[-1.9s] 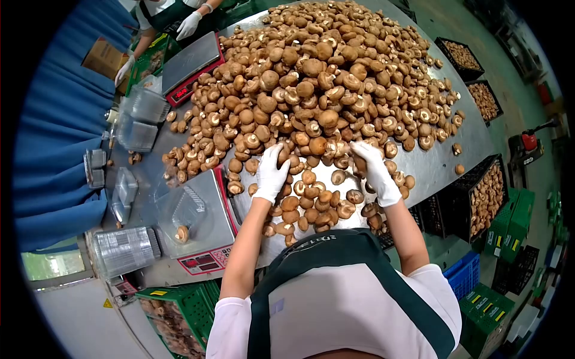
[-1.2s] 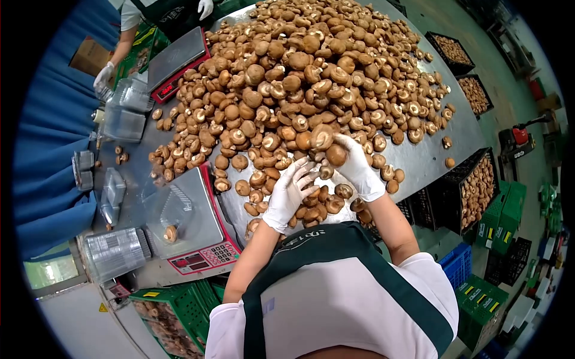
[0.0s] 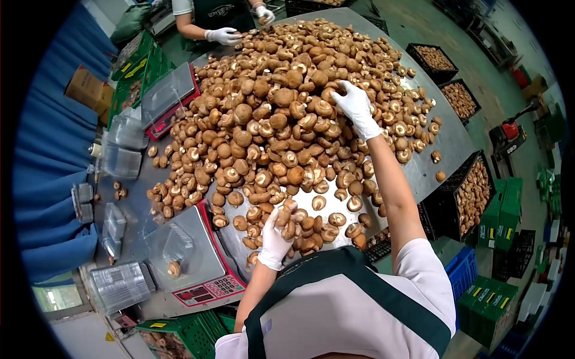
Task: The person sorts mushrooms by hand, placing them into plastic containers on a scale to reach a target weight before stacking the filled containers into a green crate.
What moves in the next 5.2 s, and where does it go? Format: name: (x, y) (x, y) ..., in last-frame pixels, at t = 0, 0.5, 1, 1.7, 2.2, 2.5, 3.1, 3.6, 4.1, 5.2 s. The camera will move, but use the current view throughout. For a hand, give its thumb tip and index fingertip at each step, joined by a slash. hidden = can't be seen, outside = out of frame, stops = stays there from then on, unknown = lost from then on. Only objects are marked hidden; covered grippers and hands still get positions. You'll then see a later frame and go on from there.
handful of brown mushrooms: (286, 221) (285, 225) (294, 229) (305, 230) (307, 233) (307, 233) (308, 236) (309, 238) (315, 236) (157, 265)
few brown mushrooms: (331, 93) (350, 106) (341, 137) (361, 150) (352, 161) (358, 164) (393, 226) hidden hidden hidden
small bunch of brown mushrooms: hidden hidden hidden hidden hidden hidden hidden (345, 153) (356, 185) (321, 177)
left hand: (273, 209)/(292, 208) (274, 213)/(290, 213) (292, 216)/(301, 219) (304, 217)/(315, 204) (305, 212)/(321, 207) (305, 213)/(319, 208) (305, 215)/(318, 212) (307, 217)/(319, 214) (314, 215)/(327, 212) (147, 259)/(138, 255)
right hand: (330, 94)/(339, 85) (359, 94)/(348, 91) (343, 144)/(346, 137) (356, 161)/(366, 145) (346, 167)/(353, 150) (351, 169)/(359, 153) (397, 232)/(385, 216) (342, 160)/(346, 148) (353, 187)/(349, 176) (320, 184)/(325, 164)

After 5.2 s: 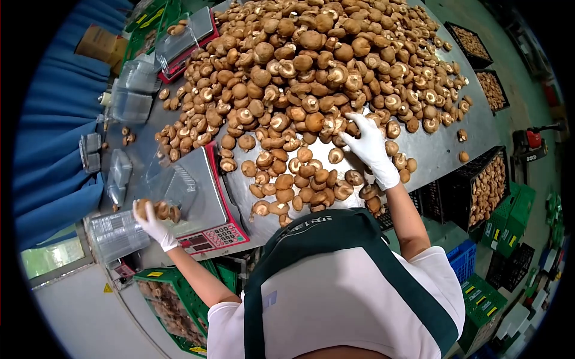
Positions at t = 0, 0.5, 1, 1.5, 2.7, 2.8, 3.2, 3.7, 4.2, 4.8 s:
handful of brown mushrooms: (155, 210) (168, 198) stops
handful of brown mushrooms: hidden hidden hidden (272, 160) (302, 184) (309, 188) (297, 190) (300, 186) (295, 186) (282, 188)
small bunch of brown mushrooms: (343, 127) (314, 169) hidden hidden hidden hidden hidden hidden hidden hidden
left hand: (146, 203)/(137, 200) (196, 178)/(179, 166) (296, 166)/(292, 147) (288, 169)/(281, 161) (298, 159)/(317, 159) (305, 165)/(324, 164) (295, 174)/(310, 167) (287, 164)/(311, 168) (278, 167)/(305, 159) (260, 172)/(285, 163)
right hand: (341, 134)/(349, 114) (317, 188)/(309, 162) (348, 171)/(346, 159) (324, 147)/(329, 127) (333, 151)/(334, 137) (328, 174)/(325, 157) (315, 140)/(318, 126) (321, 135)/(324, 126) (325, 131)/(320, 127) (295, 136)/(304, 120)

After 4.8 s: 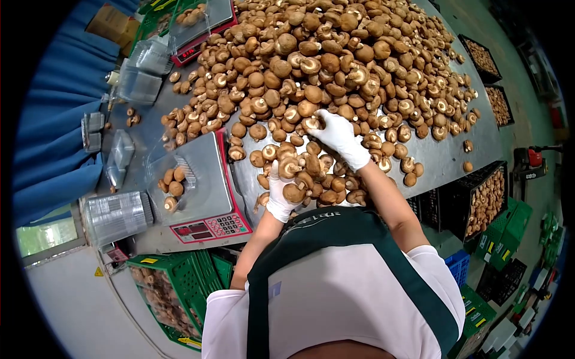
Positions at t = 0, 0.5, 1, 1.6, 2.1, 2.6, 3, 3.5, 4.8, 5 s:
handful of brown mushrooms: (292, 180) (295, 181) (288, 181) (163, 198) (163, 187) (170, 191) stops
pair of brown mushrooms: hidden (309, 96) (307, 119) (207, 168) (168, 181) (178, 185) stops
left hand: (273, 162)/(299, 156) (281, 169)/(300, 159) (271, 166)/(295, 157) (162, 203)/(158, 191) (166, 198)/(152, 185) (162, 197)/(144, 184) (180, 199)/(159, 181) (161, 200)/(145, 189) (141, 202)/(136, 194) (132, 187)/(134, 179)
right hand: (310, 130)/(319, 115) (310, 99)/(315, 84) (319, 122)/(310, 122) (207, 169)/(206, 168) (172, 193)/(169, 174) (277, 107)/(267, 92) (281, 99)/(279, 95) (259, 112)/(251, 99) (190, 149)/(190, 142) (213, 139)/(214, 135)

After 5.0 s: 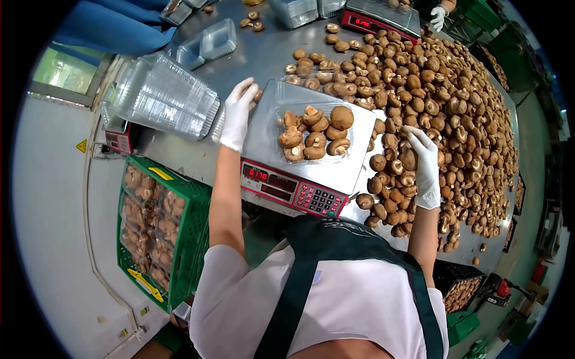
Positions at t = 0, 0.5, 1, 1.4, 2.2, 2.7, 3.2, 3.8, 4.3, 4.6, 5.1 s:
clear plastic clamshell container: (314, 133) (314, 132) (316, 131) (317, 133) (316, 134) (315, 136) (322, 151) (291, 222) (166, 238) (122, 269) (124, 256)
large round brown mushroom: (341, 117) (342, 118) (330, 131) (330, 132) (330, 132) (330, 132) hidden hidden hidden hidden hidden
small brown mushroom: hidden hidden hidden (377, 142) (368, 158) (370, 153) hidden hidden (232, 219) (227, 214) (248, 205)
left hand: (254, 86)/(254, 80) (280, 72)/(280, 71) (268, 65)/(271, 60) (279, 147)/(271, 127) (254, 146)/(257, 142) (260, 130)/(256, 128) (296, 180)/(281, 163) (254, 220)/(220, 195) (164, 245)/(169, 236) (118, 276)/(122, 272) (123, 256)/(122, 260)
right hand: (408, 134)/(404, 128) (354, 131)/(357, 105) (344, 140)/(342, 118) (375, 148)/(375, 136) (368, 156)/(366, 156) (366, 151)/(363, 150) (359, 174)/(368, 159) (322, 189)/(329, 185) (231, 229)/(225, 222) (226, 221)/(223, 216) (244, 205)/(245, 203)

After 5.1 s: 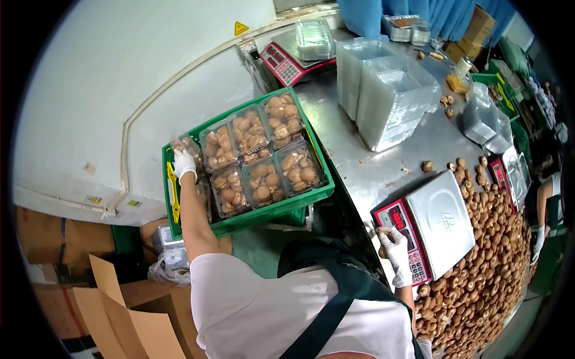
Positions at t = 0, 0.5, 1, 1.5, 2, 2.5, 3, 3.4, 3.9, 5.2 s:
clear plastic clamshell container: (186, 151) (191, 145) (191, 149) (191, 153) (177, 160) (186, 163) hidden hidden hidden hidden
clear plastic clamshell container: hidden hidden hidden hidden hidden hidden hidden (384, 57) (420, 44) (449, 222)
small brown mushroom: (382, 235) (383, 241) (380, 239) (377, 233) (374, 233) (383, 240) (392, 261) (402, 284) (420, 291) (451, 217)
left hand: (184, 149)/(176, 150) (199, 153)/(181, 142) (201, 162)/(181, 147) (204, 170)/(184, 156) (187, 169)/(189, 157) (238, 104)/(236, 96) (408, 99)/(411, 84) (386, 63)/(382, 62) (419, 57)/(413, 49) (455, 289)/(461, 286)
right hand: (380, 233)/(378, 231) (381, 239)/(379, 238) (378, 238)/(376, 236) (373, 229)/(372, 228) (369, 231)/(367, 231) (379, 239)/(378, 238) (394, 261)/(393, 257) (405, 287)/(402, 283) (424, 296)/(422, 292) (418, 343)/(423, 343)

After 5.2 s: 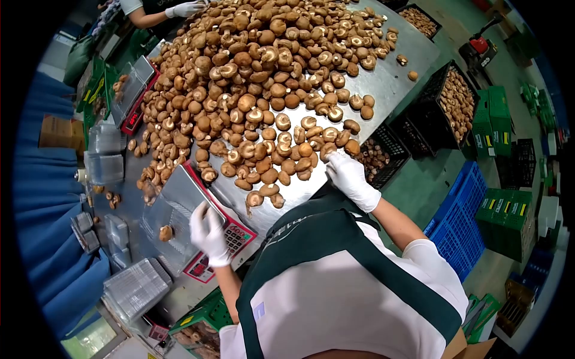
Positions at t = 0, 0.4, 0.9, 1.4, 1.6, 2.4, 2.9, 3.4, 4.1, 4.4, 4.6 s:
large round brown mushroom: (329, 152) (328, 146) (306, 142) (269, 148) (263, 159) (260, 162) hidden hidden hidden hidden hidden
heap of small brown mushrooms: (274, 162) (274, 162) (274, 162) (274, 162) (274, 162) (284, 164) (272, 168) (270, 172) (317, 161) (353, 149) (372, 141)
left hand: (212, 210)/(205, 203) (303, 163)/(298, 153) (318, 159)/(300, 129) (285, 154)/(263, 140) (274, 166)/(254, 148) (273, 184)/(248, 165) (277, 203)/(249, 192) (275, 192)/(236, 184) (305, 167)/(288, 145) (345, 145)/(335, 122) (370, 139)/(362, 114)
right hand: (329, 169)/(328, 159) (337, 151)/(334, 146) (316, 145)/(309, 146) (324, 132)/(323, 127) (319, 134)/(318, 127) (323, 161)/(322, 152) (286, 138)/(283, 133) (230, 173)/(220, 159) (299, 143)/(300, 135) (348, 129)/(343, 118) (371, 117)/(368, 112)

